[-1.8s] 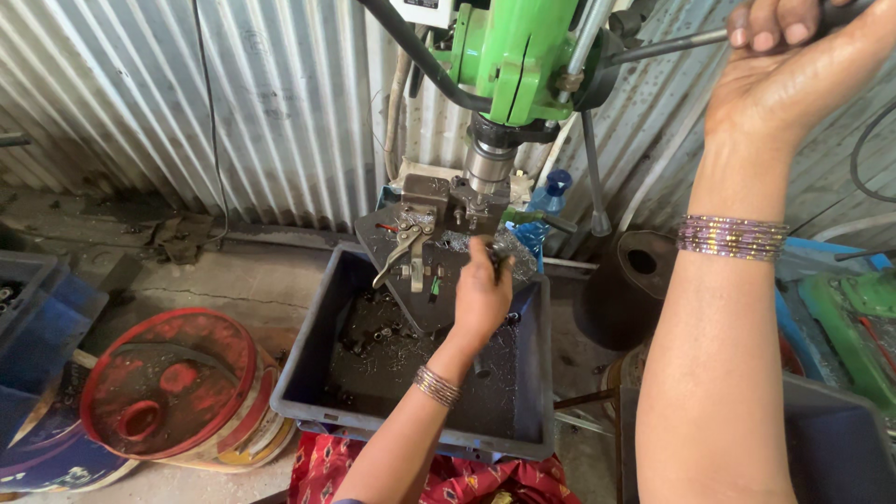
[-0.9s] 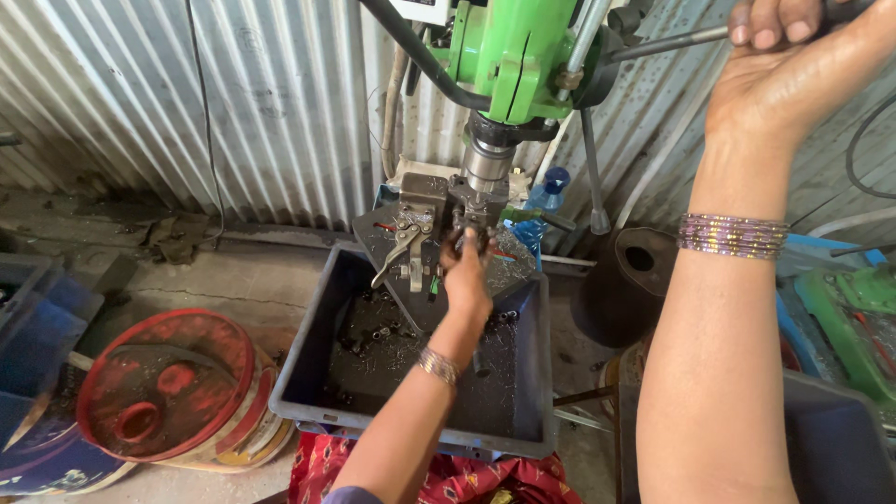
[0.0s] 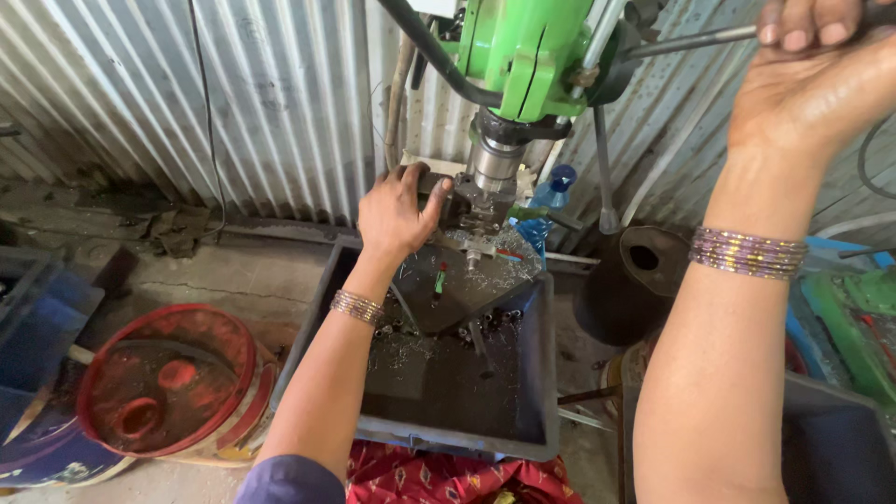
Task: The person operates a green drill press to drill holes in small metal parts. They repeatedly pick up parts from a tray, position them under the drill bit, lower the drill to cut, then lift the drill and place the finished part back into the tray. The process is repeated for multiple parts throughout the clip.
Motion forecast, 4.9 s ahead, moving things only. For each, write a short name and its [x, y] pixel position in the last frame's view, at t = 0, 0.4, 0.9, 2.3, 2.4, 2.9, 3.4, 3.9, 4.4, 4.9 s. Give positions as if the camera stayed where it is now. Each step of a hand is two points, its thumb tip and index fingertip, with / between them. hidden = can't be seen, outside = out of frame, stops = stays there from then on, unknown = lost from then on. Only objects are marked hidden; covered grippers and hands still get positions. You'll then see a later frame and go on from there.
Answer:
drill press feed handle: [704, 39] [702, 76] [698, 91] [691, 102] [692, 103] [691, 107] [691, 109] [690, 113] stops
left hand: [447, 182]/[420, 167] [436, 172]/[423, 168] [431, 171]/[424, 169] stops
right hand: outside/[845, 35] [888, 92]/[813, 116] [859, 144]/[788, 164] [851, 168]/[778, 185] [853, 168]/[779, 185] [849, 173]/[774, 192] [845, 179]/[771, 198] [844, 183]/[768, 203] [841, 187]/[765, 207] [840, 190]/[764, 211]

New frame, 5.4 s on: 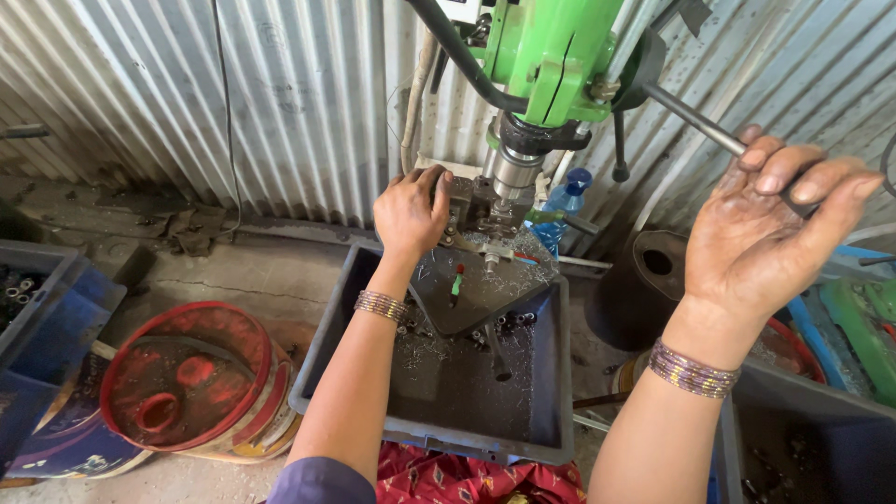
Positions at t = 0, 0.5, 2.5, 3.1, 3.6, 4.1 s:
drill press feed handle: [707, 127] [701, 134] hidden hidden [720, 42] [720, 39]
metal toggle clamp: [463, 244] [461, 243] [412, 251] stops
handful of small metal parts: [416, 332] [416, 332] [416, 332] [416, 332] [467, 339] [447, 342]
left hand: [446, 174]/[441, 170] [446, 175]/[440, 170] [663, 408]/[670, 383] [429, 374]/[417, 371] [488, 330]/[492, 308] [458, 344]/[464, 319]
right hand: [864, 198]/[783, 220] [849, 210]/[771, 233] unknown

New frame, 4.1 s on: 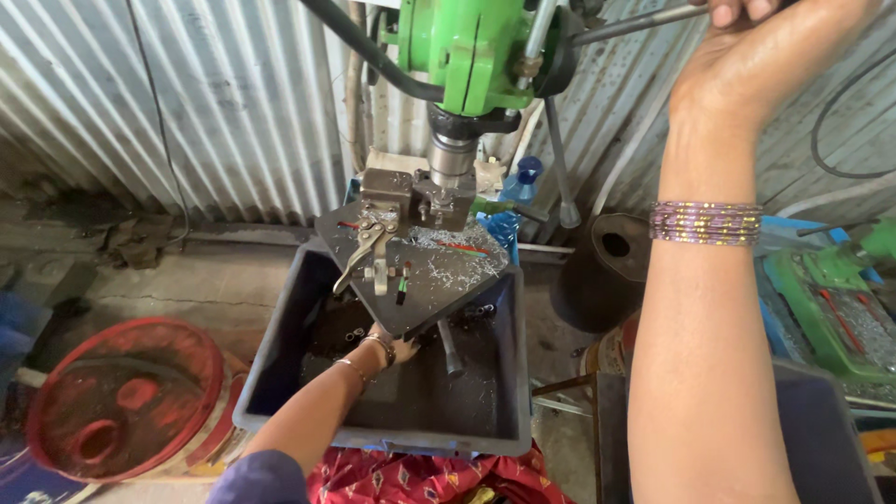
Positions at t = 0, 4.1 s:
handful of small metal parts: [402, 343] [446, 254]
left hand: [423, 342]/[428, 316] [359, 383]/[360, 322]

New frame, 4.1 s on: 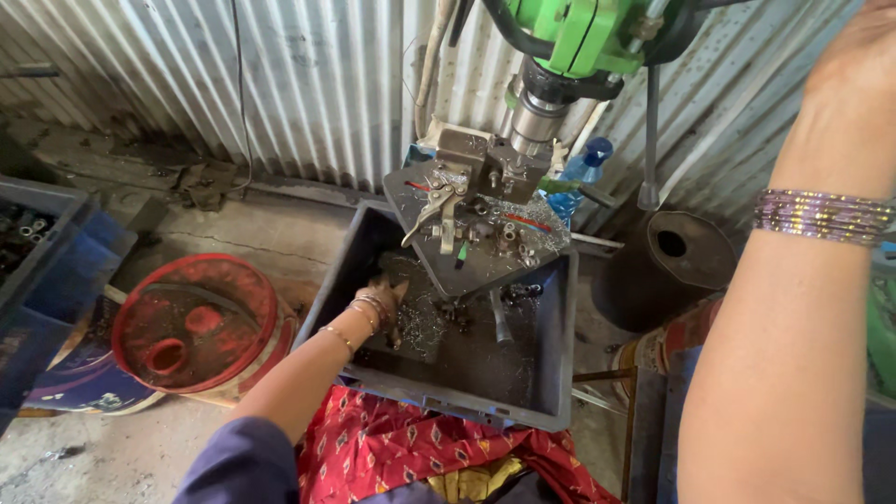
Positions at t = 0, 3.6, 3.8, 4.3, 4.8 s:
left hand: [397, 341]/[403, 285] [470, 326]/[465, 287] [467, 338]/[469, 295] [457, 340]/[482, 293] [450, 358]/[465, 333]

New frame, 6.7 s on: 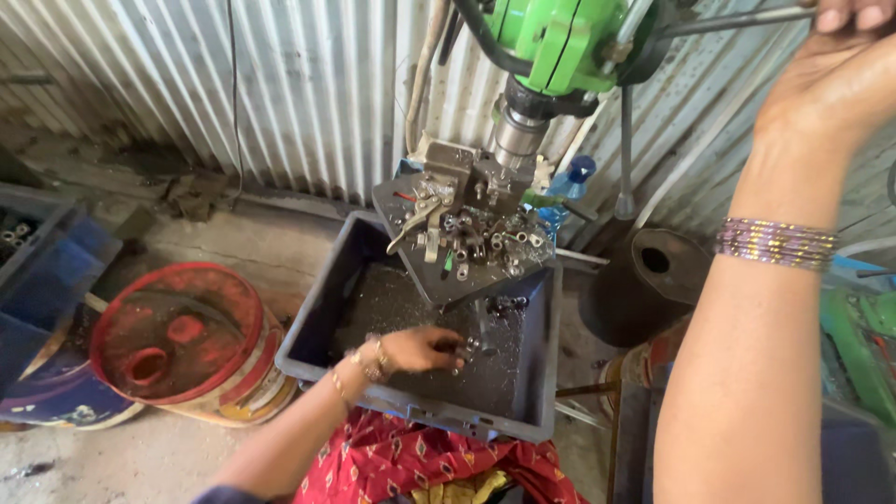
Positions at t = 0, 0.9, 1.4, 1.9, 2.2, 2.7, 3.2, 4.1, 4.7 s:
metal toggle clamp: [423, 220] [423, 220] [423, 220] [423, 220] [423, 220] [423, 220] [459, 217] [425, 213] [422, 218]
handful of small metal parts: [487, 238] [481, 230] [472, 233] [466, 246] stops
small metal ring part: hidden hidden hidden [489, 215] [485, 206] [497, 198] stops
left hand: [465, 368]/[462, 362] [554, 243]/[558, 225] [523, 250]/[523, 228] [494, 218]/[485, 205] [484, 217]/[469, 206] [504, 234]/[483, 207] [458, 158]/[436, 128] [454, 186]/[409, 158] [537, 263]/[518, 212]

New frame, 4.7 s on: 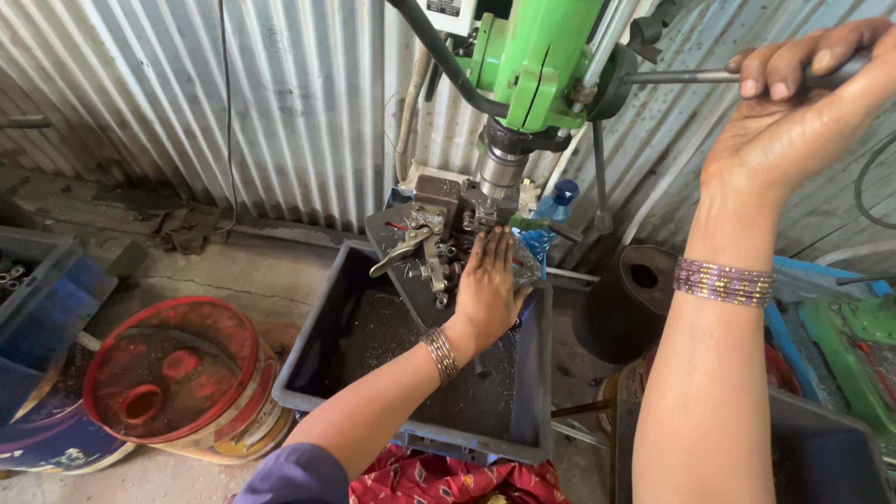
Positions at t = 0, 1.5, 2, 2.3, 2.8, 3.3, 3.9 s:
drill press feed handle: [693, 76] [686, 105] [670, 108] [666, 110] [665, 113] [670, 116] [672, 120]
metal toggle clamp: [414, 245] [445, 246] stops
left hand: [528, 284]/[507, 235] [438, 181]/[426, 174] [426, 178]/[421, 173] stops
right hand: [883, 49]/[807, 82] [854, 141]/[786, 168] [818, 135]/[751, 163] [806, 131]/[743, 159] [802, 138]/[742, 163] [811, 144]/[746, 170] [812, 164]/[747, 186]

